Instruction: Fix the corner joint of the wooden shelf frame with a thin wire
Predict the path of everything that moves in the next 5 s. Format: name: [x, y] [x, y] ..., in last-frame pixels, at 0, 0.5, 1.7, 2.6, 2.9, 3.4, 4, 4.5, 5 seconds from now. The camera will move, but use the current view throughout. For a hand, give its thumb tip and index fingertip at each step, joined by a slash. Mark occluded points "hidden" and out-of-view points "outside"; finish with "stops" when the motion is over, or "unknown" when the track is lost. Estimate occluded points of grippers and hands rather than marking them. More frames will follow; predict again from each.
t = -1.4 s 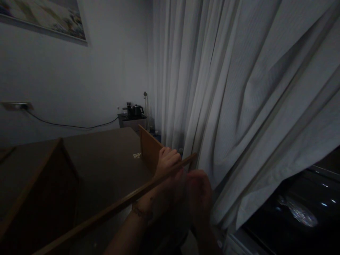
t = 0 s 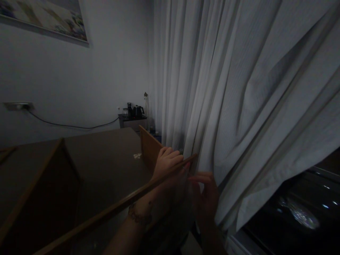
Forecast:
right hand: [194, 179]/[190, 181] [194, 182]/[190, 180] [195, 175]/[193, 183] [195, 178]/[194, 176] [194, 182]/[194, 176] [195, 178]/[196, 180] [195, 176]/[196, 173] [194, 178]/[190, 180] [193, 179]/[189, 181]

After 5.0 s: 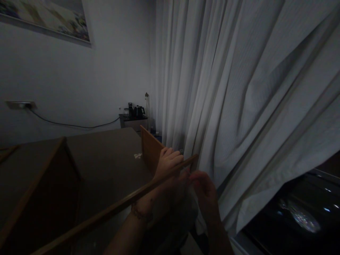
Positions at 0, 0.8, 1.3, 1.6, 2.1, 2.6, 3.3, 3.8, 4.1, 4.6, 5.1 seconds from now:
right hand: [194, 179]/[190, 181] [193, 182]/[191, 181] [193, 185]/[190, 179] [192, 183]/[190, 180] [195, 179]/[191, 178] [193, 182]/[191, 182] [195, 178]/[195, 174] [197, 175]/[195, 169] [198, 173]/[195, 170] [197, 176]/[196, 180] [196, 176]/[195, 179]

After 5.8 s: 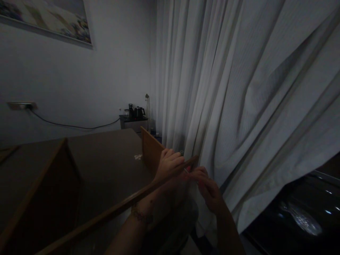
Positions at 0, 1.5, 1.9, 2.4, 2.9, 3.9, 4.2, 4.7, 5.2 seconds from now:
right hand: [197, 183]/[185, 177] [192, 187]/[190, 184] [192, 184]/[189, 183] [193, 183]/[190, 185] [192, 179]/[190, 183] [195, 176]/[192, 185] [200, 174]/[192, 180] [196, 181]/[191, 176] [197, 178]/[193, 175]

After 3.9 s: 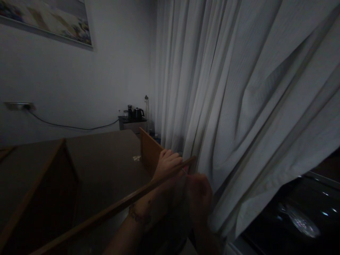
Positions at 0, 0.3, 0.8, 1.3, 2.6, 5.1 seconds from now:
right hand: [193, 176]/[190, 185] [198, 174]/[190, 180] [194, 181]/[189, 177] [194, 178]/[191, 176] [193, 184]/[186, 180] [195, 184]/[191, 182]

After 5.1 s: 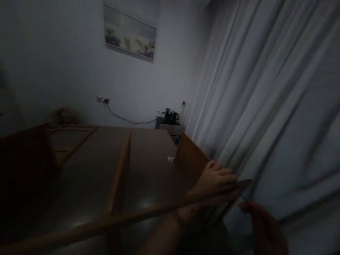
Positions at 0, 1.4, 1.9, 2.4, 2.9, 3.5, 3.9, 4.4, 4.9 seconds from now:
thin metal wire-like key: [243, 197] [244, 196] [243, 197] [245, 199] [246, 199] [248, 201] [247, 200] [246, 200] [249, 203]
left hand: [243, 195]/[233, 190] [235, 190]/[229, 189] [237, 190]/[228, 188] [236, 188]/[229, 188] stops
right hand: [256, 216]/[246, 210] [254, 213]/[249, 212] [255, 209]/[249, 216] [258, 219]/[250, 210] [255, 205]/[253, 213] [267, 202]/[250, 213] [253, 205]/[262, 208] [255, 207]/[254, 208] [255, 209]/[259, 229]

